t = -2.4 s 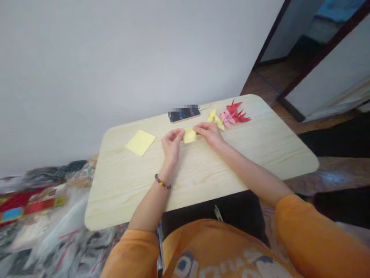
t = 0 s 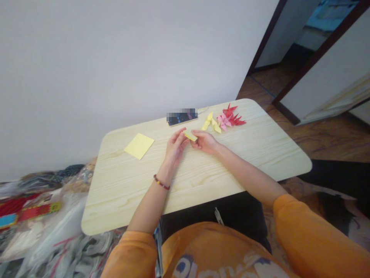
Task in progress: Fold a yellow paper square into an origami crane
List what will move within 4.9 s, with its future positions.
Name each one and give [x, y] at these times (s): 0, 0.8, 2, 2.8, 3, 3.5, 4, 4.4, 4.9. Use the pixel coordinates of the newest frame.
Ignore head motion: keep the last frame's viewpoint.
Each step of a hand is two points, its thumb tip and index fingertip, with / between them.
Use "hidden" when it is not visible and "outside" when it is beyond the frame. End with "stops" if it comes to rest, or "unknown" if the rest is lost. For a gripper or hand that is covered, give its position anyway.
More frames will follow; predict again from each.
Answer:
creased yellow origami paper: [190, 136] [187, 139] [182, 140] [181, 137] [185, 137] [184, 135] [185, 133] [183, 134] [182, 132]
left hand: [185, 132]/[185, 129] [187, 140]/[184, 129] [177, 135]/[171, 135] [178, 133]/[179, 128] [180, 135]/[179, 128] [179, 133]/[175, 133] [190, 139]/[183, 130] [177, 134]/[179, 134] [180, 135]/[180, 132]
right hand: [190, 133]/[192, 135] [191, 134]/[194, 138] [193, 137]/[196, 139] [189, 134]/[189, 132] [191, 132]/[191, 132] [189, 135]/[191, 133] [187, 136]/[190, 134] [194, 130]/[197, 125] [190, 137]/[188, 134]

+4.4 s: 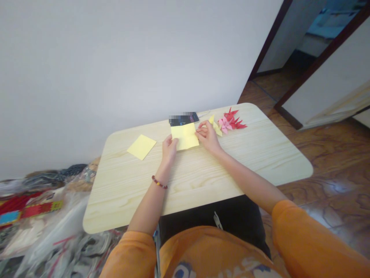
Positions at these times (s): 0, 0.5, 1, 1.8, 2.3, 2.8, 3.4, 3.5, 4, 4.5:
creased yellow origami paper: [184, 136] [183, 134] [184, 133] [188, 129] [184, 133] [183, 140] [183, 137] [185, 136] [189, 135] [189, 138]
left hand: [179, 136]/[181, 136] [181, 138]/[181, 134] [191, 142]/[186, 135] [170, 130]/[175, 133] [172, 131]/[173, 134] [178, 142]/[177, 136] [181, 140]/[180, 131] [183, 139]/[182, 131] [187, 139]/[180, 135] [187, 138]/[181, 129]
right hand: [195, 133]/[198, 128] [191, 140]/[189, 136] [190, 137]/[195, 134] [193, 133]/[200, 128] [190, 139]/[194, 132] [191, 144]/[186, 126] [188, 144]/[188, 140] [188, 141]/[189, 136] [192, 137]/[198, 126] [188, 141]/[188, 134]

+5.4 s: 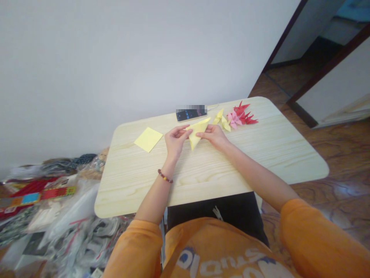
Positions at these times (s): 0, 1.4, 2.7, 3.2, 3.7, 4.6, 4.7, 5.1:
creased yellow origami paper: [195, 131] [193, 130] [199, 134] [198, 132] [195, 140] [186, 133] [185, 133] [182, 133]
left hand: [192, 130]/[189, 125] [186, 128]/[180, 124] [194, 132]/[187, 126] [192, 131]/[186, 128] [195, 133]/[189, 130] [182, 128]/[176, 128] [181, 128]/[175, 128] [175, 128]/[169, 128]
right hand: [196, 135]/[195, 129] [196, 132]/[194, 130] [210, 118]/[211, 121] [202, 124]/[203, 128] [196, 133]/[199, 138] [193, 134]/[195, 138] [191, 135]/[195, 140] [191, 134]/[197, 141]

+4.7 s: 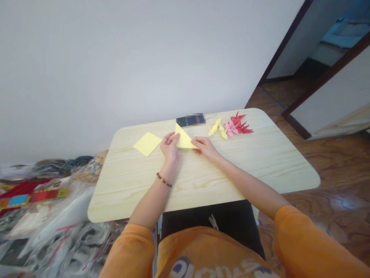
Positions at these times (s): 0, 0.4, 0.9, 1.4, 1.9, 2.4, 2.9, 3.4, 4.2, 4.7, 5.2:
creased yellow origami paper: [184, 139] [181, 139] [183, 139] [192, 145] [194, 141] [193, 140] [193, 142] [187, 138] [191, 140] [191, 138] [195, 140]
left hand: [180, 134]/[174, 133] [175, 134]/[169, 134] [176, 133]/[170, 133] [190, 139]/[188, 137] [174, 139]/[173, 137] [189, 139]/[189, 130] [192, 144]/[191, 135] [188, 139]/[186, 137] [192, 145]/[189, 136] [192, 145]/[187, 131] [194, 139]/[191, 130]
right hand: [190, 141]/[193, 146] [189, 140]/[196, 147] [196, 134]/[198, 138] [194, 139]/[198, 139] [199, 134]/[201, 135] [197, 136]/[197, 135] [197, 138]/[197, 137] [198, 143]/[192, 126] [194, 148]/[190, 145] [194, 145]/[192, 144] [194, 143]/[201, 139]

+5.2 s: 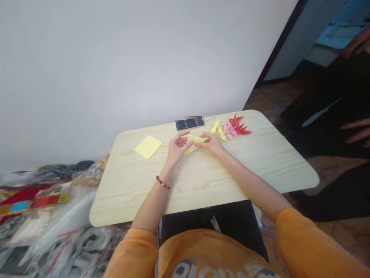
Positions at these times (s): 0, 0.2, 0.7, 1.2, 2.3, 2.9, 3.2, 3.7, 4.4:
left hand: [194, 141]/[190, 132] [194, 142]/[189, 136] [192, 140]/[188, 138] [191, 139]/[188, 139] [186, 137]/[181, 134] [192, 139]/[185, 136] [194, 140]/[188, 136] [188, 138]/[183, 135] [193, 140]/[190, 142]
right hand: [194, 145]/[200, 141] [194, 147]/[199, 138] [192, 146]/[194, 138] [192, 146]/[194, 137] [193, 142]/[193, 140] [198, 135]/[199, 136] [206, 130]/[207, 131] [203, 129]/[202, 132] [194, 139]/[198, 144]

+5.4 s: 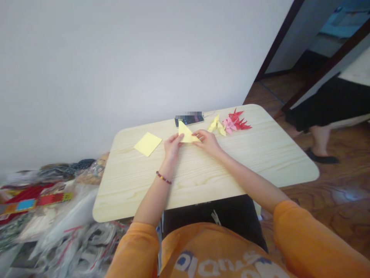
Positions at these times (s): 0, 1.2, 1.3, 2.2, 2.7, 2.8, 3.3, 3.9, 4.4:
right hand: [193, 143]/[192, 136] [191, 141]/[188, 133] [192, 138]/[189, 132] [197, 133]/[195, 131] [198, 135]/[197, 125] [199, 135]/[195, 129] [194, 140]/[192, 134] [195, 137]/[195, 134] [196, 138]/[196, 140]

